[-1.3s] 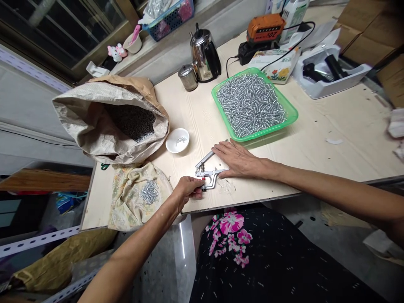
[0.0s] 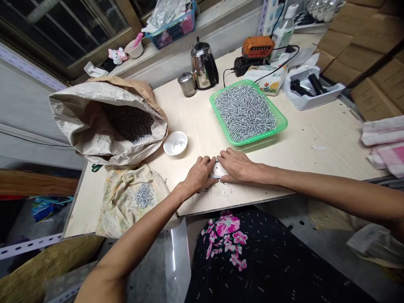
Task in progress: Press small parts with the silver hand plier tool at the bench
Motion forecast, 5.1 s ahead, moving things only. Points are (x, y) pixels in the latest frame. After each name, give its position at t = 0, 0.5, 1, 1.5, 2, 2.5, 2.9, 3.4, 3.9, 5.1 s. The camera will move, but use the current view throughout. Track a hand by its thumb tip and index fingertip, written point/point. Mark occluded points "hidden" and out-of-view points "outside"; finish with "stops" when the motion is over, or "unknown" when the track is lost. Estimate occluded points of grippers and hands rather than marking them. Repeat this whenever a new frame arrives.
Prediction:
silver hand press pliers: (215, 173) (215, 169) (215, 168) (204, 176) (204, 175) (203, 175) (202, 177) (204, 176) (204, 187) (206, 184)
left hand: (216, 179)/(215, 160) (217, 173)/(215, 165) (216, 170)/(214, 171) (172, 177)/(171, 177) (172, 181)/(173, 183) (197, 184)/(193, 185) (199, 185)/(190, 186) (197, 185)/(190, 186) (196, 197)/(191, 196) (199, 194)/(195, 197)
right hand: (222, 177)/(220, 163) (221, 170)/(221, 168) (219, 167)/(221, 170) (215, 179)/(210, 166) (210, 176)/(211, 176) (212, 175)/(212, 176) (212, 176)/(211, 175) (216, 177)/(210, 176) (215, 186)/(210, 186) (214, 186)/(214, 184)

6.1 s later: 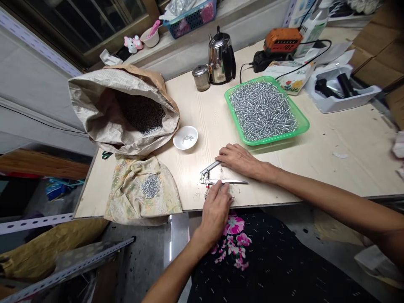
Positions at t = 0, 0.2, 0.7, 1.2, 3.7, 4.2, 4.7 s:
left hand: (229, 199)/(234, 198) (235, 195)/(240, 196) (207, 188)/(209, 187) (207, 188)/(206, 189) (141, 190)/(144, 189) (142, 190)/(146, 187) (134, 187)/(141, 184)
right hand: (220, 162)/(219, 162) (219, 160)/(220, 162) (221, 174)/(221, 172) (223, 180)/(225, 181) unknown

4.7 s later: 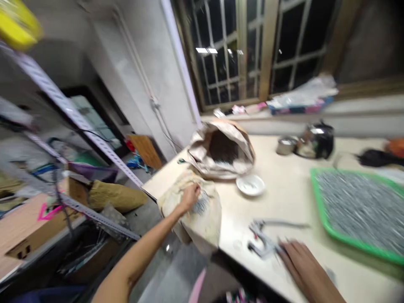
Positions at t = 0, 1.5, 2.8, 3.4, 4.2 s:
left hand: (198, 192)/(201, 193) (259, 241)/(252, 243) (262, 250)/(253, 248) (261, 248)/(253, 247) (265, 245)/(255, 245)
right hand: (283, 256)/(276, 252) (277, 248)/(277, 249) (282, 252)/(276, 252) stops

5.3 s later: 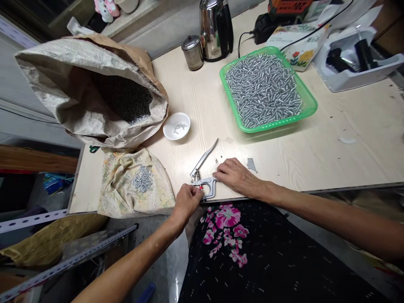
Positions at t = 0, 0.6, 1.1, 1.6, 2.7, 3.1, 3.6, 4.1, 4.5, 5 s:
silver hand press pliers: (206, 180) (208, 181) (208, 180) (208, 180) (217, 173) (220, 174) (223, 173) stops
left hand: (201, 192)/(199, 198) (200, 192)/(199, 199) (201, 192)/(200, 199) (201, 192)/(200, 198) (216, 181)/(218, 157) (223, 180)/(218, 157) (226, 180)/(220, 166) (227, 180)/(221, 169) stops
right hand: (218, 177)/(217, 178) (217, 183)/(209, 158) (219, 183)/(206, 153) (218, 181)/(212, 159) (222, 178)/(213, 163) (231, 178)/(223, 156) (231, 177)/(228, 163) (231, 176)/(228, 167) (230, 176)/(228, 168) (229, 177)/(230, 172)

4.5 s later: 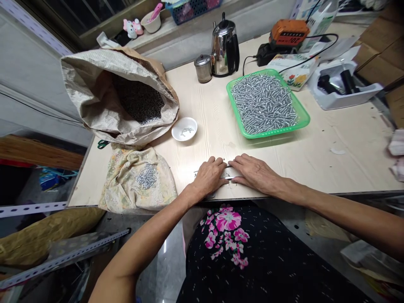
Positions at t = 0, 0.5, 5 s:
left hand: (229, 180)/(224, 172) (229, 180)/(225, 173) (228, 190)/(224, 177)
right hand: (232, 177)/(230, 169) (231, 177)/(232, 173) (228, 184)/(222, 171)

